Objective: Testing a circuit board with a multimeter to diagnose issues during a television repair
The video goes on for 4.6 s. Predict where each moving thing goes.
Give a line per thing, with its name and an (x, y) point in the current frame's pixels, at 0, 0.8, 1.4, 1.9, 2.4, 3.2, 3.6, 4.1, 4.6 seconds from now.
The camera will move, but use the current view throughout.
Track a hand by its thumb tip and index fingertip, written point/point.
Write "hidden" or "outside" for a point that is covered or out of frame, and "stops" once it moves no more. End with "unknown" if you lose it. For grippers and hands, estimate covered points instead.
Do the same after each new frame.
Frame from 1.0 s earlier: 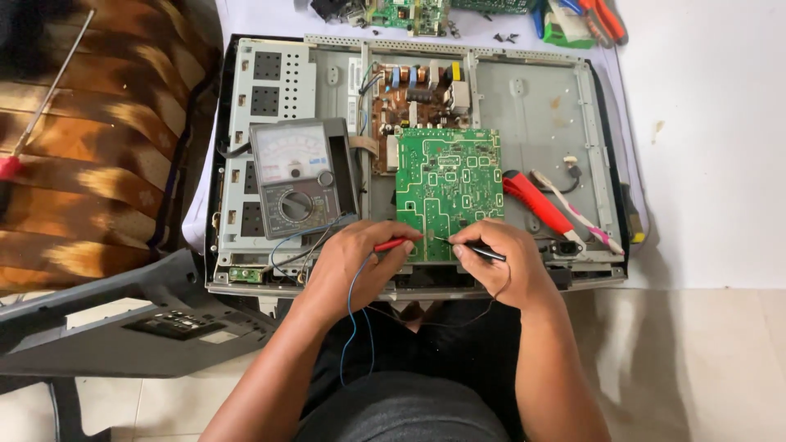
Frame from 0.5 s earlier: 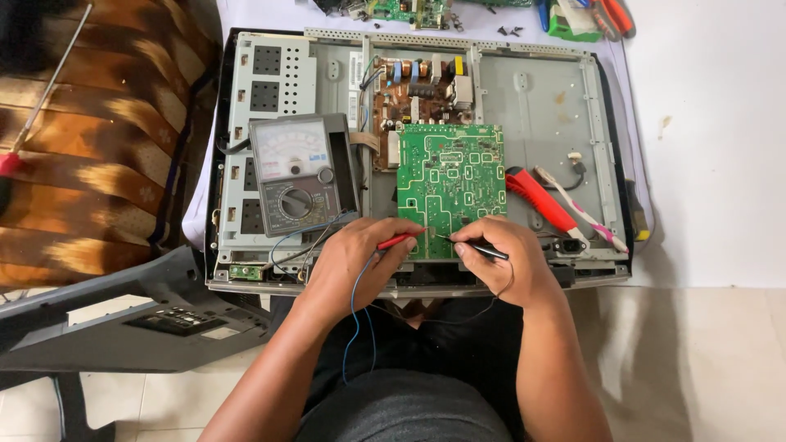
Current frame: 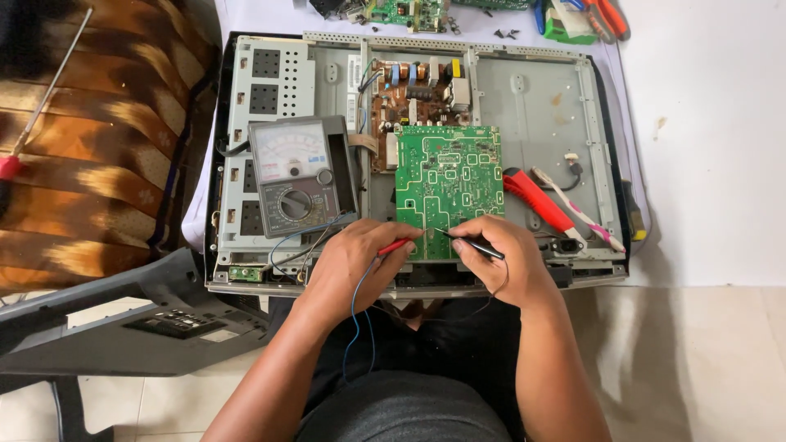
right hand: (454, 243)/(454, 232) (450, 251)/(452, 249) (454, 249)/(455, 238) (455, 248)/(454, 238) (454, 247)/(454, 238) (452, 247)/(453, 242) (452, 248)/(453, 243) (450, 251)/(453, 249) (451, 251)/(455, 251)

